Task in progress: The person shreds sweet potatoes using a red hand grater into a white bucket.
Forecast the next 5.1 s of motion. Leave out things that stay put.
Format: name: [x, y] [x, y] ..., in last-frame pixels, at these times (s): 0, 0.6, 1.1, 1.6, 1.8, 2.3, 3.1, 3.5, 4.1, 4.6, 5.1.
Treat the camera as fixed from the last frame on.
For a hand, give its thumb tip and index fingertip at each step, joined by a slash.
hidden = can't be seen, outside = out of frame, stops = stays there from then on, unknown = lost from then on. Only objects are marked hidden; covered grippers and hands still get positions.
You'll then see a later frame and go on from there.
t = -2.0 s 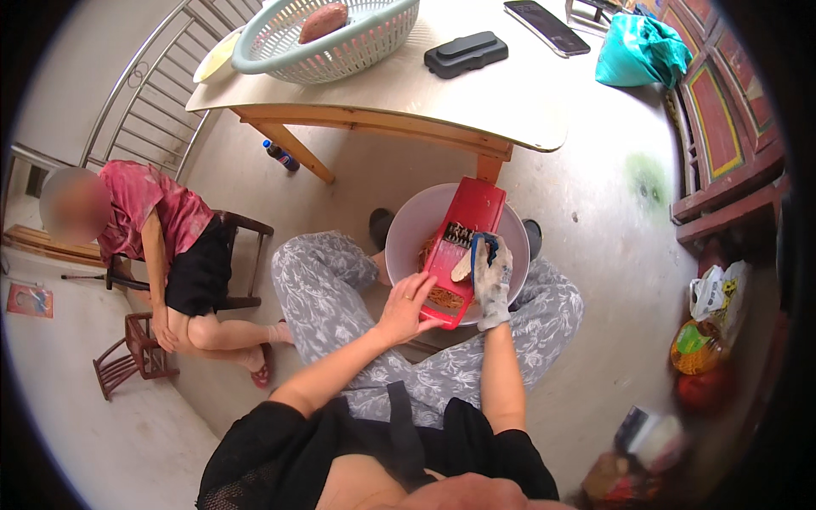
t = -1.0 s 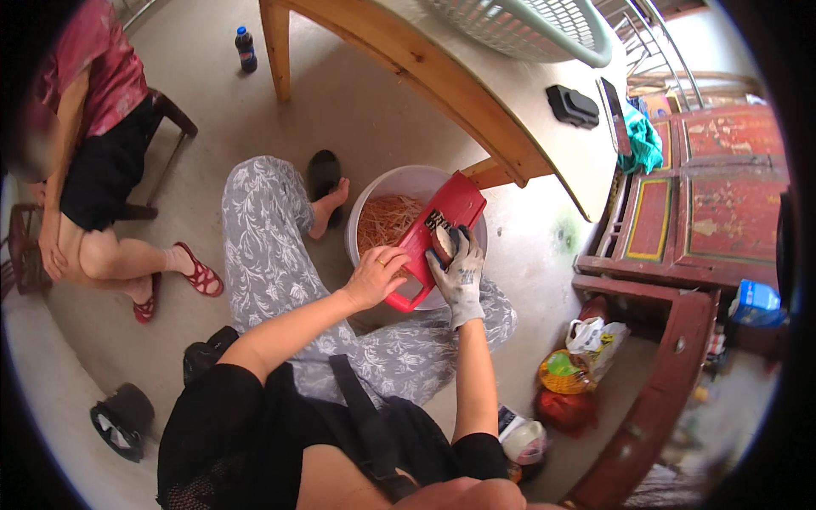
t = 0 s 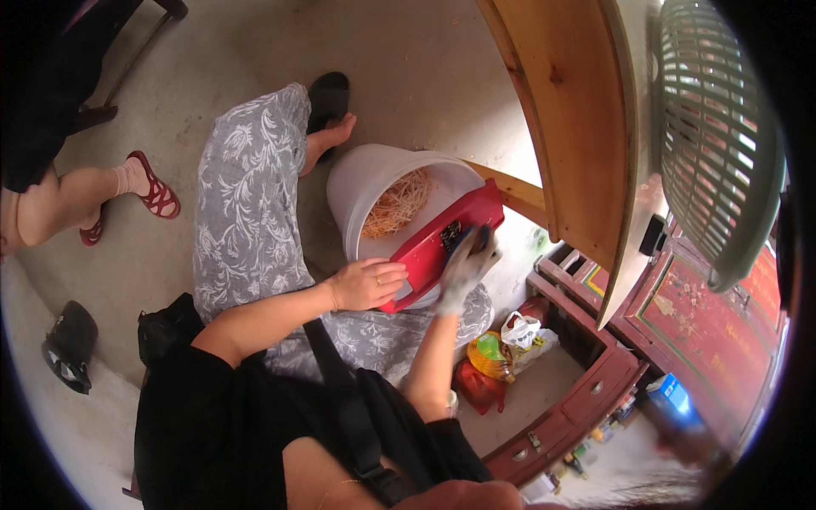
right hand: [473, 237]/[487, 233] [472, 227]/[488, 226] [475, 228]/[491, 223] [455, 245]/[473, 239] [470, 228]/[485, 226] [454, 231]/[470, 229] [485, 229]/[492, 224] [473, 233]/[482, 231] [479, 223]/[491, 222] [485, 214]/[495, 213] [482, 215]/[490, 214]

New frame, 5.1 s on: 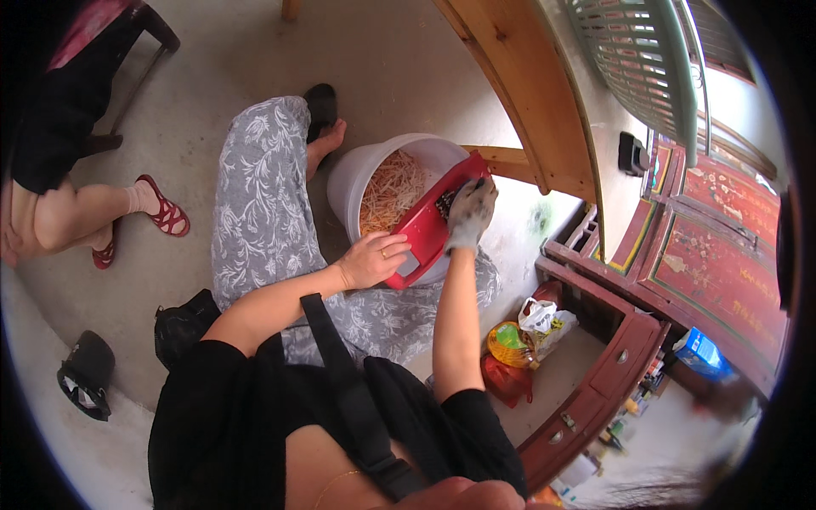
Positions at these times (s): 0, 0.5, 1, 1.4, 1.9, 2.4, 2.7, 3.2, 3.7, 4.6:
left hand: [393, 265]/[402, 259] [399, 274]/[401, 261] [396, 275]/[397, 260] [392, 269]/[395, 256] [390, 270]/[393, 257] [392, 271]/[393, 259] [392, 273]/[395, 260] [394, 267]/[397, 257] [394, 270]/[397, 260] [395, 265]/[405, 237]
right hand: [471, 184]/[479, 183] [467, 194]/[475, 189] [447, 208]/[457, 205] [449, 197]/[456, 197] [440, 200]/[452, 196] [446, 194]/[459, 191] [441, 192]/[452, 189] [440, 194]/[450, 191] [480, 177]/[488, 178] [418, 247]/[454, 233]

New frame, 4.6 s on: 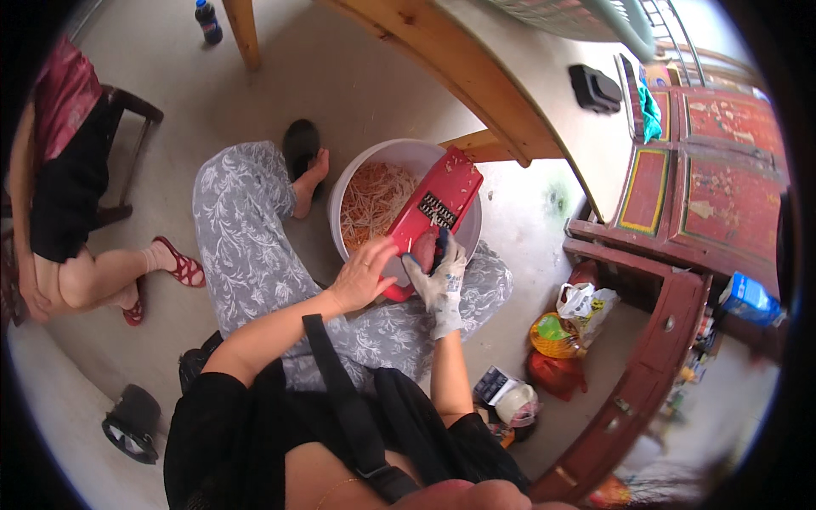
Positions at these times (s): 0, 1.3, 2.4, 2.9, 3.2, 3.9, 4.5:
red hand grater: [428, 221] [391, 188] [381, 236] [384, 232] [388, 229] [384, 220] [379, 215]
cut sweet potato piece: [423, 249] [496, 253] [437, 243] [399, 223] [430, 231] [407, 229] [398, 233]
left hand: [394, 278]/[395, 247] [364, 214]/[366, 207] [346, 259]/[340, 267] [373, 265]/[369, 268] [374, 262]/[369, 264] [372, 256]/[367, 258] [366, 253]/[361, 257]
right hand: [412, 255]/[448, 233] [506, 271]/[492, 241] [426, 244]/[448, 230] [386, 229]/[406, 218] [413, 235]/[418, 219] [395, 230]/[417, 217] [392, 238]/[405, 231]

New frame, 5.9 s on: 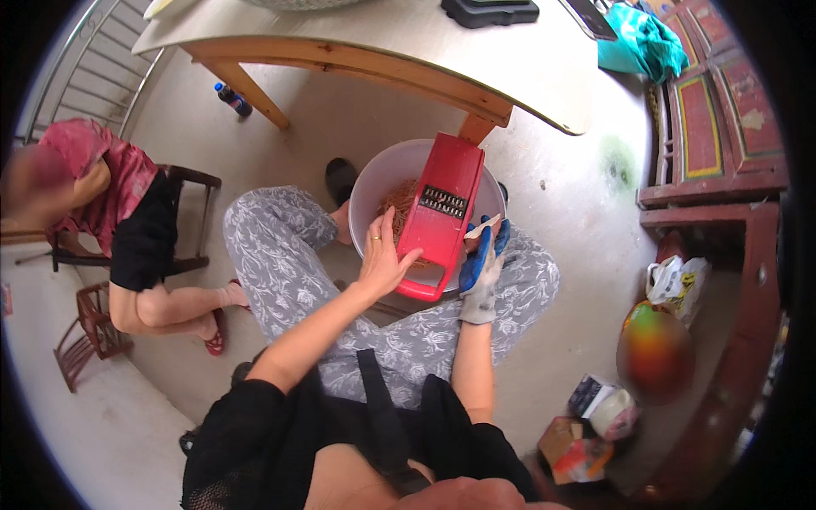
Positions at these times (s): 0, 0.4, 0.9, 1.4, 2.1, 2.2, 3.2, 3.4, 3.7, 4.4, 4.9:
cut sweet potato piece: [481, 229] [472, 235] [472, 233] [454, 231] [446, 243] [444, 244] hidden hidden hidden hidden hidden
left hand: [418, 250]/[392, 213] [432, 314]/[425, 254] [426, 308]/[413, 234] [417, 307]/[393, 242] [426, 306]/[416, 234] stops
right hand: [496, 233]/[498, 220] [462, 231]/[483, 213] [457, 228]/[481, 211] [440, 228]/[466, 207] [435, 238]/[454, 220] [431, 241]/[449, 223] [470, 150]/[486, 150] [439, 219]/[459, 209] [446, 186]/[462, 174] [440, 192]/[456, 185] [448, 187]/[461, 176]

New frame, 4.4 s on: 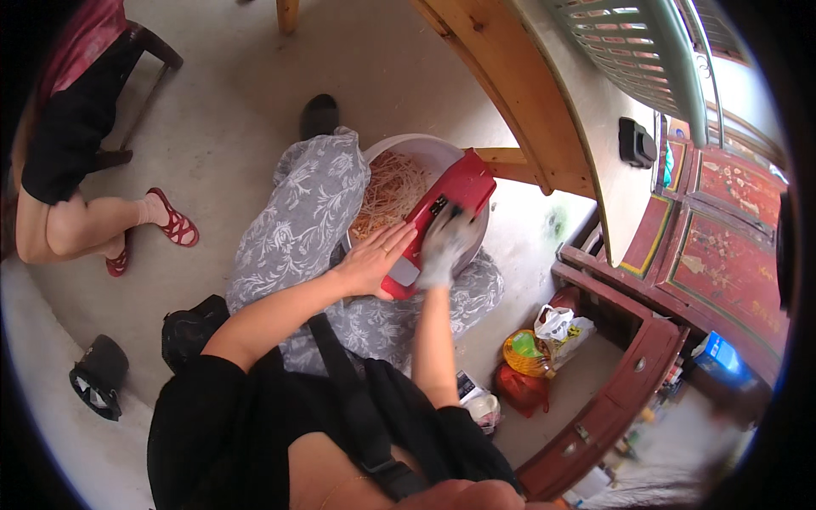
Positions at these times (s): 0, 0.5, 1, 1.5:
right hand: [451, 203]/[465, 203] [453, 198]/[468, 193] [481, 185]/[498, 182] [474, 248]/[490, 236]

